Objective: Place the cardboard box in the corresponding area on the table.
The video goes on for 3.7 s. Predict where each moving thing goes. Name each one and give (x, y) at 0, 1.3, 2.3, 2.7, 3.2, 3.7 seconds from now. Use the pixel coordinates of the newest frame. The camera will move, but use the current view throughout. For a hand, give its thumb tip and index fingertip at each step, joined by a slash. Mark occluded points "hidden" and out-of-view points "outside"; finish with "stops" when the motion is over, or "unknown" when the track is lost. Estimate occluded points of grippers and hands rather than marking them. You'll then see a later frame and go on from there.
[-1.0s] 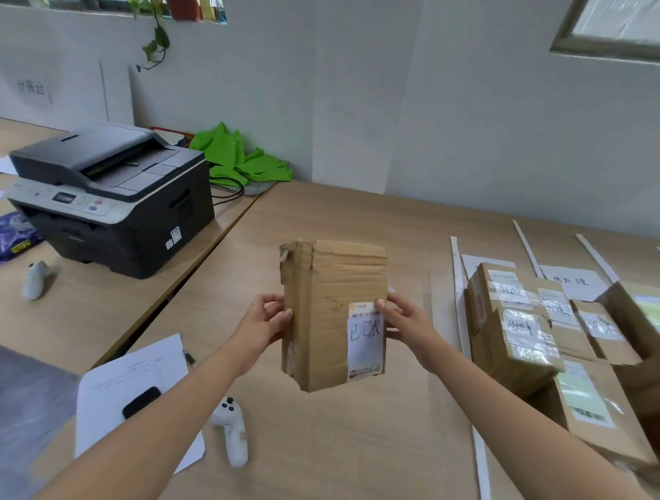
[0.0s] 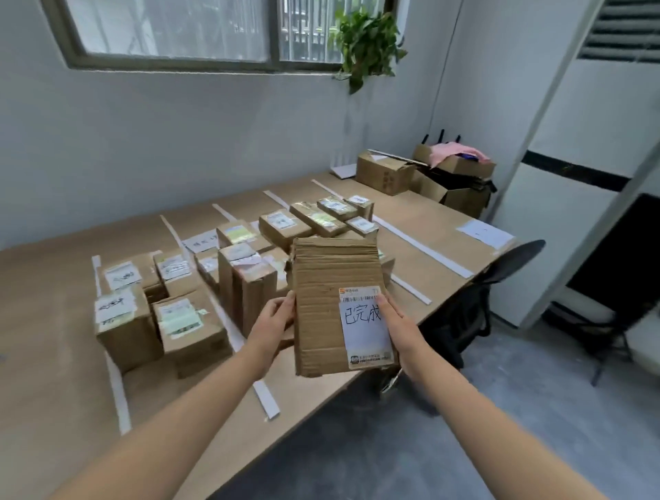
flat cardboard box with white handwritten label: (340, 306) (420, 249) (410, 236) (399, 230) (400, 223) (388, 221)
left hand: (294, 292)/(299, 304) (405, 245)/(410, 252) (374, 229)/(370, 232) (366, 228)/(361, 215) (365, 230)/(360, 221) (366, 230)/(360, 222)
right hand: (377, 297)/(368, 292) (430, 238)/(425, 243) (402, 237)/(407, 222) (392, 230)/(391, 215) (416, 242)/(401, 216) (405, 235)/(400, 208)

